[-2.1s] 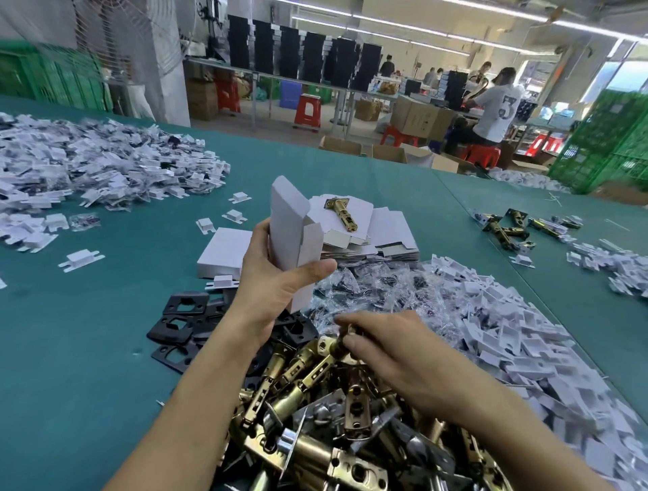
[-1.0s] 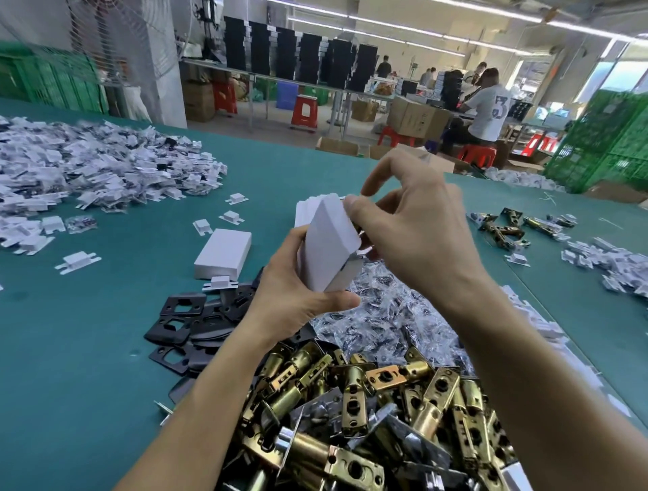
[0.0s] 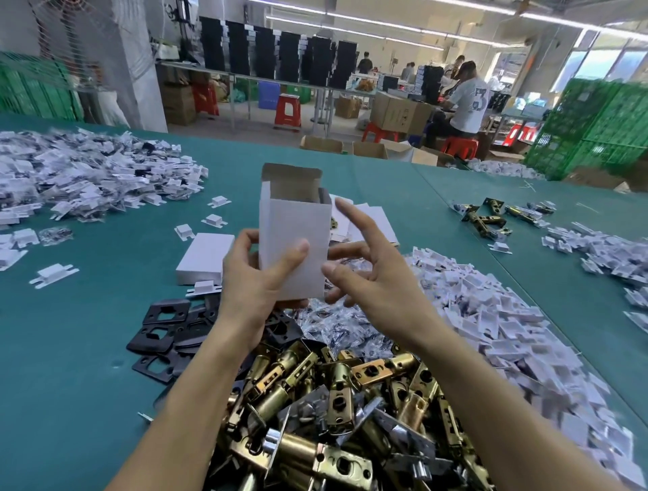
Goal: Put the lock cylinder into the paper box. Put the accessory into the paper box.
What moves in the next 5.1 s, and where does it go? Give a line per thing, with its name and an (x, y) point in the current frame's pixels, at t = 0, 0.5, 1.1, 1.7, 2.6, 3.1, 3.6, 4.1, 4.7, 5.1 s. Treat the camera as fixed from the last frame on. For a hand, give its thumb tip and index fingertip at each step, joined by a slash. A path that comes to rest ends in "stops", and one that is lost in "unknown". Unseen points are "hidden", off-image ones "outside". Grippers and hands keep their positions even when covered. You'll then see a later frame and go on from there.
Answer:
white paper box: (295, 241) (308, 249) (290, 233) (300, 239) (306, 236) (307, 242) (248, 210) (259, 217) (272, 226) (296, 224)
small white plastic accessory: hidden hidden (508, 303) (471, 230) (329, 204) hidden hidden hidden hidden hidden
black strike plate: hidden hidden hidden hidden hidden hidden hidden hidden (324, 276) (374, 248)
left hand: (309, 244)/(282, 234) (313, 245)/(312, 237) (301, 240)/(295, 218) (324, 270)/(316, 246) (320, 259)/(302, 248) (323, 263)/(309, 248) (264, 218)/(239, 207) (272, 230)/(253, 218) (278, 236)/(267, 223) (302, 243)/(293, 216)
right hand: (323, 263)/(338, 195) (377, 254)/(386, 211) (506, 316)/(493, 295) (476, 223)/(464, 204) (339, 199)/(345, 196) (325, 214)/(344, 208) (352, 286)/(352, 281) (272, 342)/(286, 320) (337, 267)/(325, 264) (387, 251)/(379, 247)

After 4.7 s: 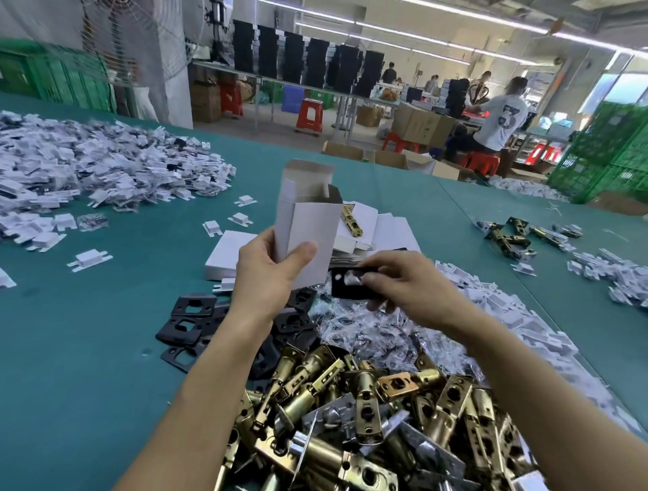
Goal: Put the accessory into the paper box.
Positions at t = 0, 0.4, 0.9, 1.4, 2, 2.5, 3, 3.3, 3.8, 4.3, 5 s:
white paper box: (308, 231) (335, 231) (349, 251) (351, 257) (356, 250) (353, 254) (340, 244) (346, 252) (326, 237) (340, 254) (346, 256)
black strike plate: (354, 283) (408, 261) (380, 225) (365, 219) (394, 194) (361, 225) (349, 224) hidden hidden hidden hidden
small clear bag of screws: hidden hidden hidden hidden hidden hidden hidden hidden (382, 326) (387, 208) hidden
left hand: (313, 240)/(303, 227) (340, 250)/(332, 223) (358, 280)/(352, 256) (365, 281)/(356, 253) (359, 274)/(360, 251) (365, 280)/(360, 250) (361, 275)/(350, 246) (365, 285)/(354, 250) (340, 257)/(326, 236) (350, 280)/(340, 253) (361, 283)/(351, 255)
right hand: (367, 276)/(356, 272) (421, 265)/(414, 260) (405, 219)/(397, 203) (384, 213)/(377, 211) (408, 194)/(422, 194) (376, 207)/(373, 204) (381, 231)/(377, 225) (372, 220)/(355, 214) (378, 331)/(374, 322) (399, 204)/(386, 187) (393, 230)/(381, 212)

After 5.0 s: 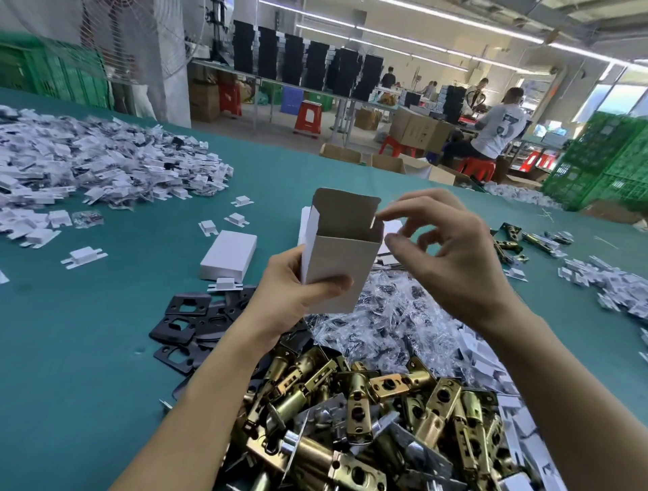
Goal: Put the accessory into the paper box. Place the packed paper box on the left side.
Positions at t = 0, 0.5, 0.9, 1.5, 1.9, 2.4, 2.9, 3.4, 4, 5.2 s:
white paper box: (340, 258) (365, 310) (362, 316) (362, 321) (361, 322) (360, 319) (331, 266) (235, 240) (234, 248) (226, 242)
brass lock cylinder with faceplate: hidden (345, 221) (345, 221) (345, 221) (345, 221) (345, 221) (345, 221) (345, 221) (345, 221) (390, 217)
left hand: (355, 285)/(346, 257) (361, 298)/(345, 255) (360, 302)/(362, 287) (358, 288)/(353, 279) (355, 286)/(360, 281) (353, 297)/(351, 276) (315, 251)/(306, 241) (215, 231)/(200, 229) (243, 272)/(204, 240) (340, 248)/(340, 233)
right hand: (387, 234)/(375, 216) (376, 304)/(366, 285) (381, 294)/(382, 267) (377, 290)/(375, 283) (386, 306)/(376, 281) (372, 302)/(368, 288) (364, 267)/(367, 255) (335, 276)/(331, 269) (359, 278)/(354, 281) (408, 234)/(396, 222)

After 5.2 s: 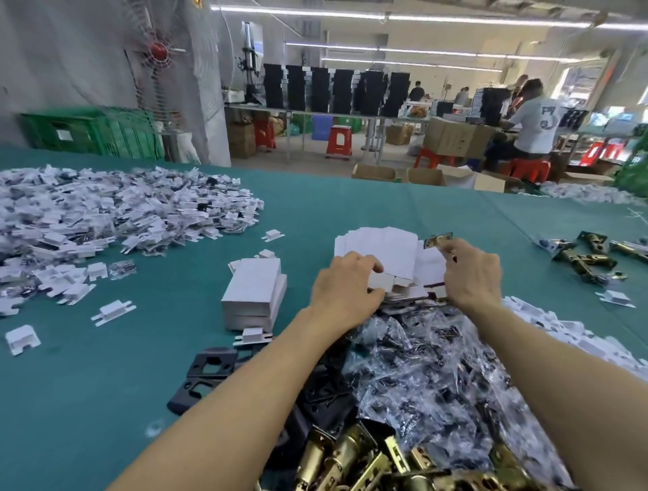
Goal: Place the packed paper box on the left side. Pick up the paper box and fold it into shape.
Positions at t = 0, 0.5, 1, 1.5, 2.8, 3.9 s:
white paper box: hidden hidden hidden hidden (381, 246) (416, 236)
brass lock cylinder with faceplate: (438, 242) (440, 270) (439, 275) (432, 269) (440, 250) hidden
left hand: (381, 285)/(380, 266) (408, 286)/(383, 271) (412, 280)/(385, 273) (409, 275)/(381, 277) (372, 262)/(386, 251) (422, 284)/(409, 271)
right hand: (463, 259)/(446, 246) (455, 290)/(439, 268) (453, 295)/(438, 271) (436, 275)/(438, 268) (447, 262)/(448, 253) (428, 236)/(424, 225)

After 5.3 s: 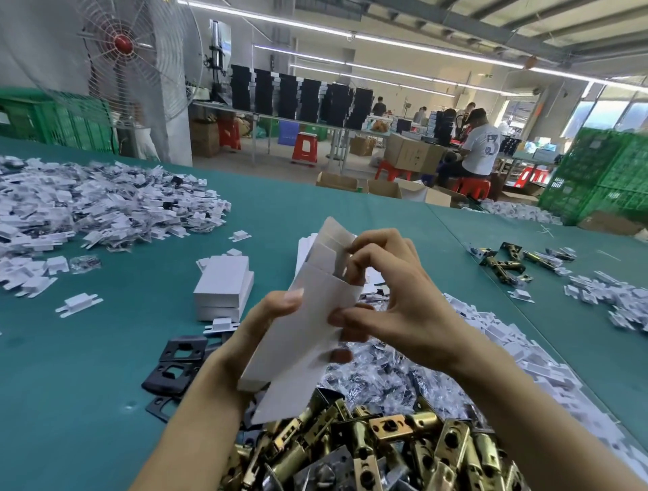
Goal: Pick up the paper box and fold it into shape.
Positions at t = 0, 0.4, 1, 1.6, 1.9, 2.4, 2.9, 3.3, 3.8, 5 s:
white paper box: (302, 324) (297, 332) (307, 338) (337, 335) (337, 320) (322, 338) (334, 293) (349, 295) (349, 297) (341, 293)
right hand: (330, 320)/(349, 286) (350, 296)/(358, 246) (355, 277)/(341, 256) (369, 294)/(359, 265) (372, 294)/(367, 273) (351, 314)/(345, 291) (355, 291)/(389, 226) (377, 270)/(363, 271) (356, 280)/(354, 261) (363, 289)/(353, 259)

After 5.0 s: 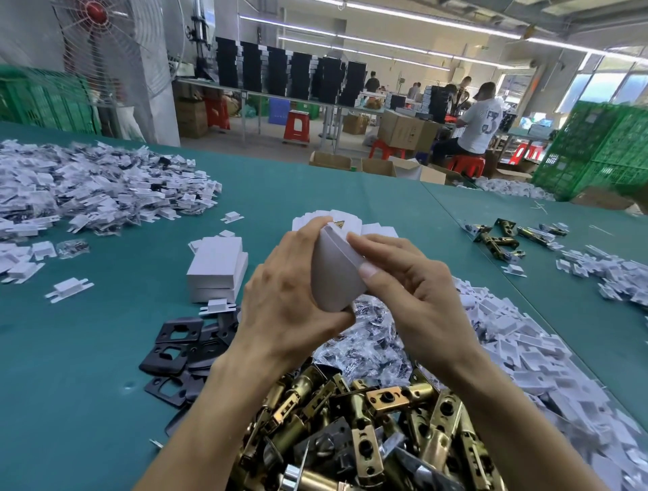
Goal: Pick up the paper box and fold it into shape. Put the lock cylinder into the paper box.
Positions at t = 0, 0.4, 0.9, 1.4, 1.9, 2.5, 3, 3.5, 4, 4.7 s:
white paper box: (336, 269) (336, 266) (336, 276) (317, 265) (308, 260) (306, 249) (309, 249) (320, 252) (350, 266) (350, 266)
brass lock cylinder: (399, 395) (399, 395) (399, 395) (399, 395) (399, 395) (399, 395) (399, 395) (404, 387) (447, 228) (384, 209)
left hand: (355, 306)/(332, 217) (363, 300)/(341, 207) (371, 299)/(336, 225) (294, 212)/(356, 241) (334, 268)/(336, 256) (317, 262)/(324, 248) (317, 260)/(325, 249) (328, 264)/(311, 255) (360, 308)/(352, 274) (367, 304)/(351, 280)
right hand: (359, 264)/(349, 234) (364, 278)/(360, 258) (349, 279)/(345, 247) (338, 311)/(330, 267) (331, 318)/(312, 291) (388, 317)/(410, 341) (396, 376)/(382, 348) (386, 406)/(376, 381) (443, 222)/(447, 207) (362, 197)/(410, 169)

